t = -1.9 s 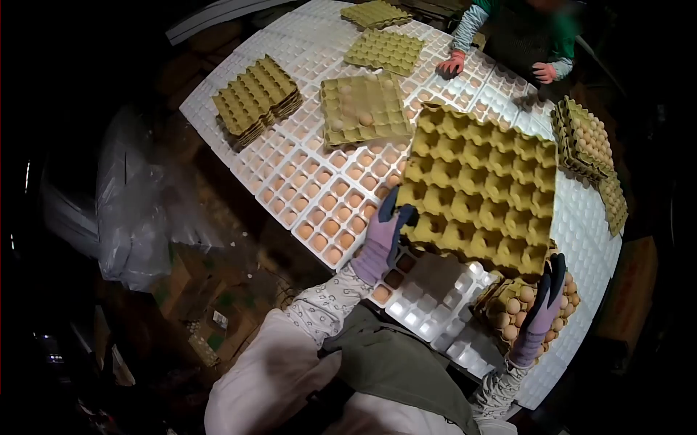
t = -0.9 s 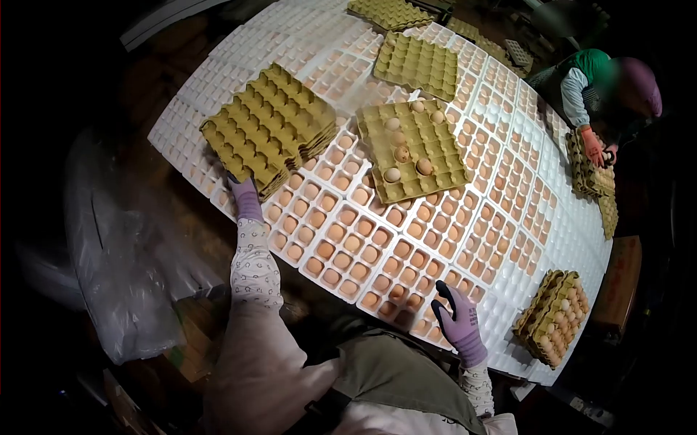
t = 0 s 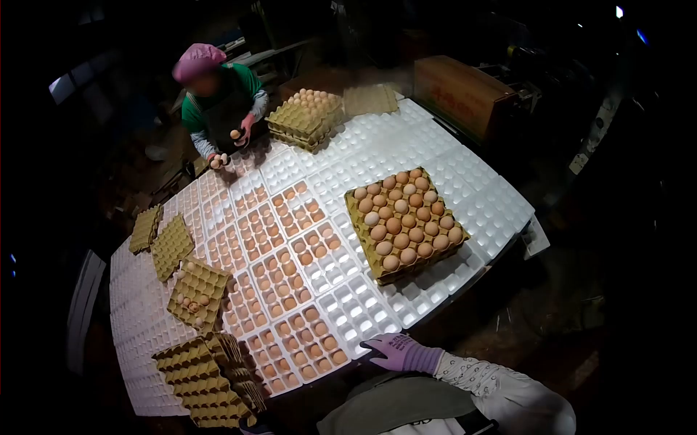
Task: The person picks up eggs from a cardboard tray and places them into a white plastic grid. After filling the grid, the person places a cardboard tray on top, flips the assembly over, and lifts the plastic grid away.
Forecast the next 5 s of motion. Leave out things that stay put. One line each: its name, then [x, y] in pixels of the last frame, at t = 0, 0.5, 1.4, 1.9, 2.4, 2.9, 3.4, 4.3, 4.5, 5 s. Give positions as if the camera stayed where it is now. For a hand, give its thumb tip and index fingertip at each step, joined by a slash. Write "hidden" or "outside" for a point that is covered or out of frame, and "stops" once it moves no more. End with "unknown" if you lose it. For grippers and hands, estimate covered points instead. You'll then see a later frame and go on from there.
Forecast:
yellow cardboard egg tray: [203, 382] [233, 374] stops
yellow cardboard egg tray: [406, 219] [406, 219] [408, 219] [479, 191] [489, 182] stops
stack of filled cardboard egg trays: [404, 227] [404, 227] [404, 224] [476, 195] [487, 190] stops
left hand: [231, 405]/[232, 396] [253, 400]/[246, 410] [377, 210]/[390, 214] [455, 185]/[459, 190] [510, 210]/[502, 190] [495, 205]/[492, 194] [501, 180]/[495, 176] [468, 182]/[473, 187] [407, 241]/[421, 231] [317, 280]/[311, 273]
right hand: [369, 362]/[364, 344] [477, 235]/[474, 225] [434, 218]/[430, 228] [497, 192]/[493, 195] [531, 171]/[524, 160] [525, 200]/[516, 189] [524, 176]/[515, 167] [514, 154]/[501, 165] [473, 182]/[461, 196] [345, 265]/[335, 254]

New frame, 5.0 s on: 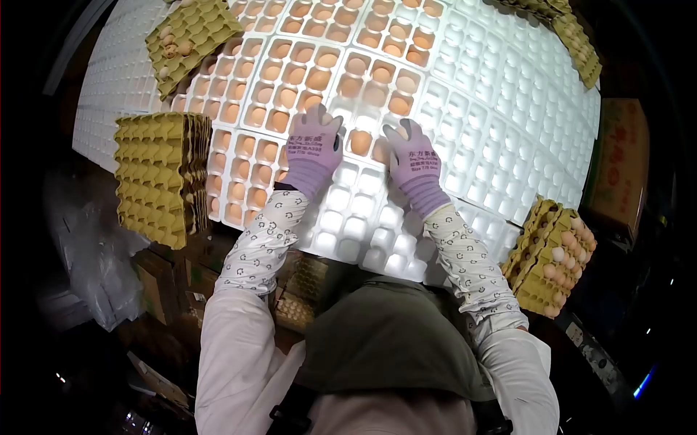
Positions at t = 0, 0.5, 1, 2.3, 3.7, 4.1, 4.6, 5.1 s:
left hand: [335, 138]/[338, 120] [357, 113]/[352, 87] [509, 190]/[512, 159] [571, 260]/[572, 237] [371, 172]/[355, 144] [544, 323]/[556, 313] [563, 307]/[571, 297] [572, 294]/[575, 279]
right hand: [385, 153]/[389, 128] [388, 149]/[398, 124] [557, 304]/[570, 295] [584, 277]/[589, 270] [485, 283]/[509, 264] [549, 322]/[561, 312] [566, 309]/[574, 301] [570, 288]/[576, 288]

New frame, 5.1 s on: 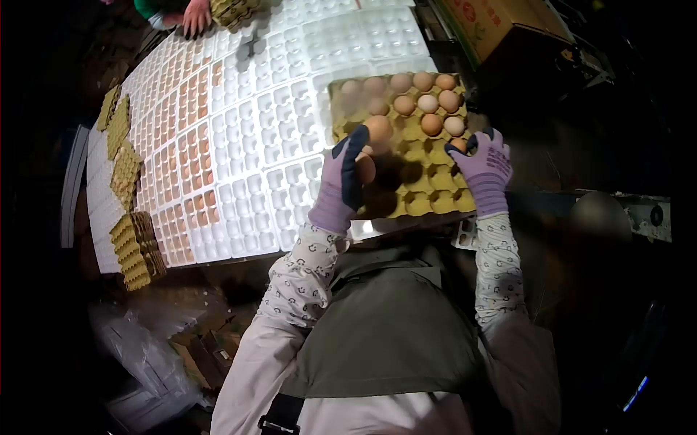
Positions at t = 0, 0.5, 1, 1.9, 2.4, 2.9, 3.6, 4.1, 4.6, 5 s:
left hand: [370, 150]/[371, 132] [209, 249]/[210, 246] [186, 247]/[176, 233] [346, 131]/[344, 101] [356, 57]/[367, 57] [428, 98]/[429, 84] [219, 214]/[239, 209] [233, 254]/[224, 234] [224, 234]/[211, 221] [209, 238]/[201, 239]
right hand: [452, 151]/[473, 144] [238, 241]/[237, 226] [197, 250]/[192, 230] [442, 137]/[444, 110] [486, 125]/[483, 104] [470, 105]/[461, 84] [285, 220]/[288, 200] [252, 238]/[250, 219] [261, 237]/[252, 217] [277, 246]/[271, 228]

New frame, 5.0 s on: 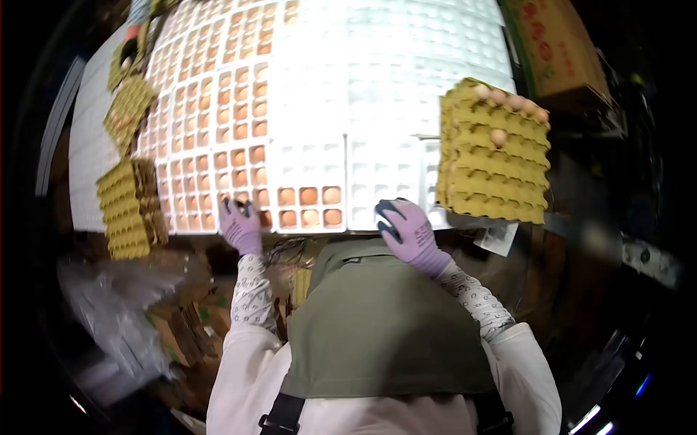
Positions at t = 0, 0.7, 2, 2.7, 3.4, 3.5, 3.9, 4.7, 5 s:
yellow cardboard egg tray: [499, 150] [499, 150] [499, 150] [499, 150] [492, 148] [489, 148] [509, 147] [148, 146] [127, 207]
left hand: [248, 204]/[235, 204] [489, 93]/[490, 63] [339, 174]/[335, 169] [287, 145]/[277, 123] [506, 151]/[510, 135] [507, 149]/[508, 129] [199, 144]/[200, 139] [83, 233]/[83, 226] [113, 256]/[110, 262]
right hand: [384, 230]/[384, 209] [546, 127]/[545, 106] [420, 164]/[411, 149] [320, 150]/[320, 124] [536, 177]/[541, 175] [535, 177]/[541, 175] [562, 182]/[565, 178] [166, 166]/[155, 149] [129, 239]/[143, 224]

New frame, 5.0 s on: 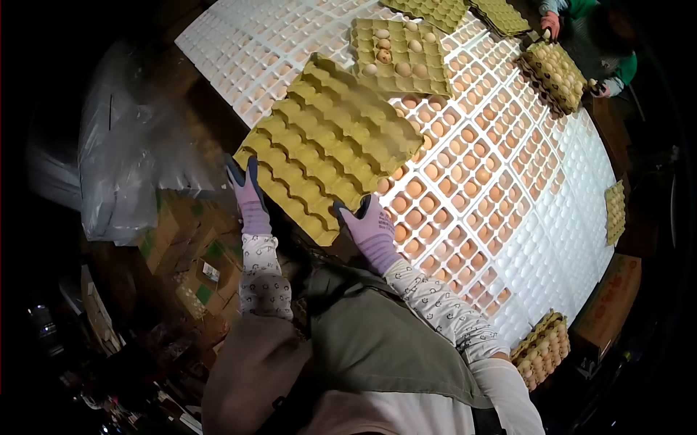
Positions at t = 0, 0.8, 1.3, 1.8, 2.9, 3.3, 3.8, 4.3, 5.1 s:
yellow cardboard egg tray: [325, 145] [329, 144] [336, 158] stops
left hand: [245, 167]/[224, 160] [366, 149]/[344, 120] [522, 373]/[531, 368] [536, 363]/[541, 357] [517, 277]/[525, 262] [530, 247]/[537, 231] [545, 346]/[557, 333] [563, 335]/[564, 330] [568, 310]/[566, 318]
right hand: [335, 211]/[359, 210] [486, 342]/[495, 334] [524, 380]/[531, 373] [529, 377]/[537, 371] [517, 283]/[524, 272] [533, 269]/[540, 259] [556, 356]/[563, 351] [553, 366]/[559, 360] [564, 357]/[569, 348]

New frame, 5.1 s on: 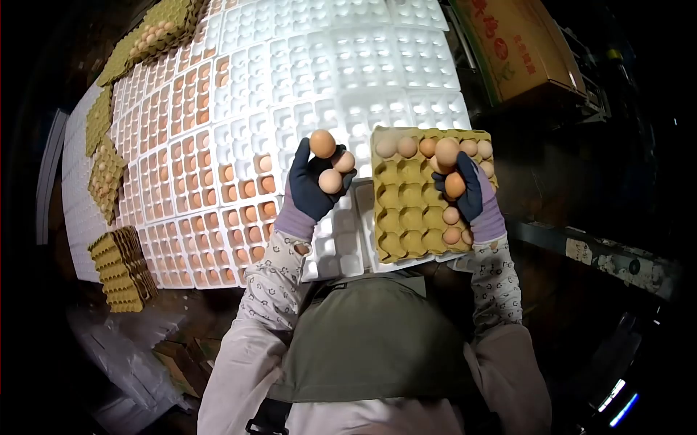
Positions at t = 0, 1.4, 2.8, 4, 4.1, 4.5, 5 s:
left hand: [306, 144]/[334, 146] [320, 133]/[308, 102] [279, 143]/[306, 139] [236, 86]/[225, 73] [259, 89]/[245, 73] [470, 252]/[475, 232] [479, 226]/[480, 205]
right hand: [446, 174]/[444, 151] [316, 181]/[325, 150] [457, 198]/[461, 176] [245, 125]/[250, 99] [278, 165]/[283, 135] [489, 249]/[494, 226] [497, 226]/[502, 207]

